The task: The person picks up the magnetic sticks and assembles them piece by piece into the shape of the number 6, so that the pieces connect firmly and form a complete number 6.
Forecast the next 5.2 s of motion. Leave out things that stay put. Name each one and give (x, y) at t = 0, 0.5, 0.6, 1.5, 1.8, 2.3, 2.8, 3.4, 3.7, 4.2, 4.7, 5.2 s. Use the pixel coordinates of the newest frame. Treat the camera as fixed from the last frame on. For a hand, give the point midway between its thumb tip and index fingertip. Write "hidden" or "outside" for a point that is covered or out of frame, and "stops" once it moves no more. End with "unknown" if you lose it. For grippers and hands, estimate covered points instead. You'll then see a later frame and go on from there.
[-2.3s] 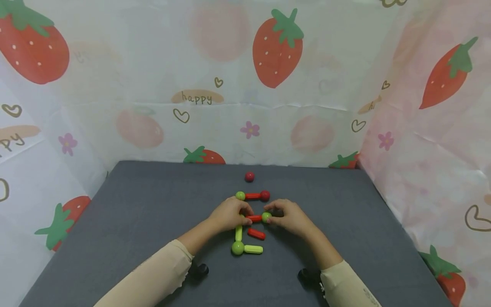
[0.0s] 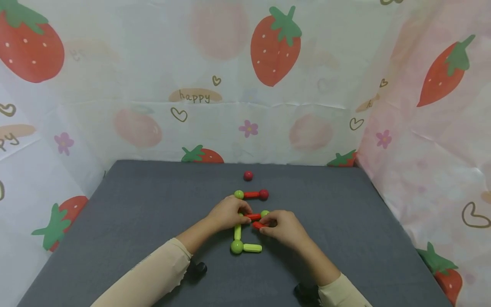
red magnetic stick: (259, 226) (271, 226) (271, 226) (271, 228) (270, 229) (267, 231) stops
left hand: (249, 214) (249, 214) (249, 214) (249, 214) (249, 214) (249, 214) (248, 214) (246, 223) (247, 234) (245, 243) stops
right hand: (256, 222) (266, 222) (267, 222) (266, 221) (265, 222) (263, 225) stops

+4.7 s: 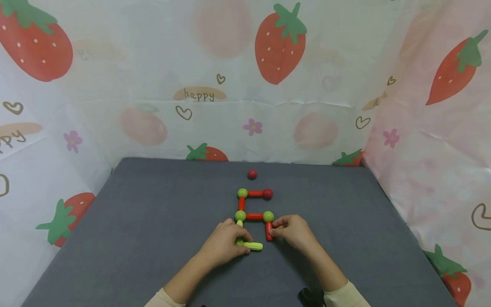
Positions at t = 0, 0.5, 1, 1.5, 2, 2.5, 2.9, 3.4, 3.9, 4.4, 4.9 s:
dark red magnetic ball: (252, 174) (252, 174) (252, 174) (252, 174) (252, 174) (252, 174) (253, 173) (252, 173) (255, 168) (258, 183) (260, 208)
right hand: (266, 225) (266, 224) (267, 203) (255, 178) (251, 168) (250, 170) (249, 171) (248, 171) (251, 167) (253, 181) (256, 205)

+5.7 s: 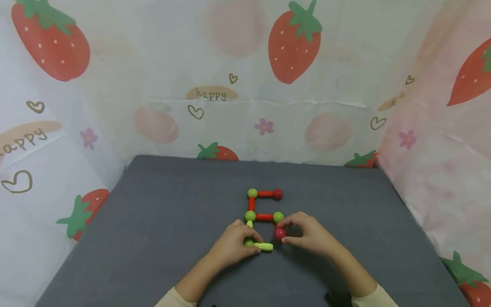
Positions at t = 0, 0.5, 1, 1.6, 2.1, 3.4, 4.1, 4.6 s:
dark red magnetic ball: (280, 233) (282, 245) (279, 249) stops
right hand: (275, 229) (276, 238) (272, 243) (274, 239) (274, 231) stops

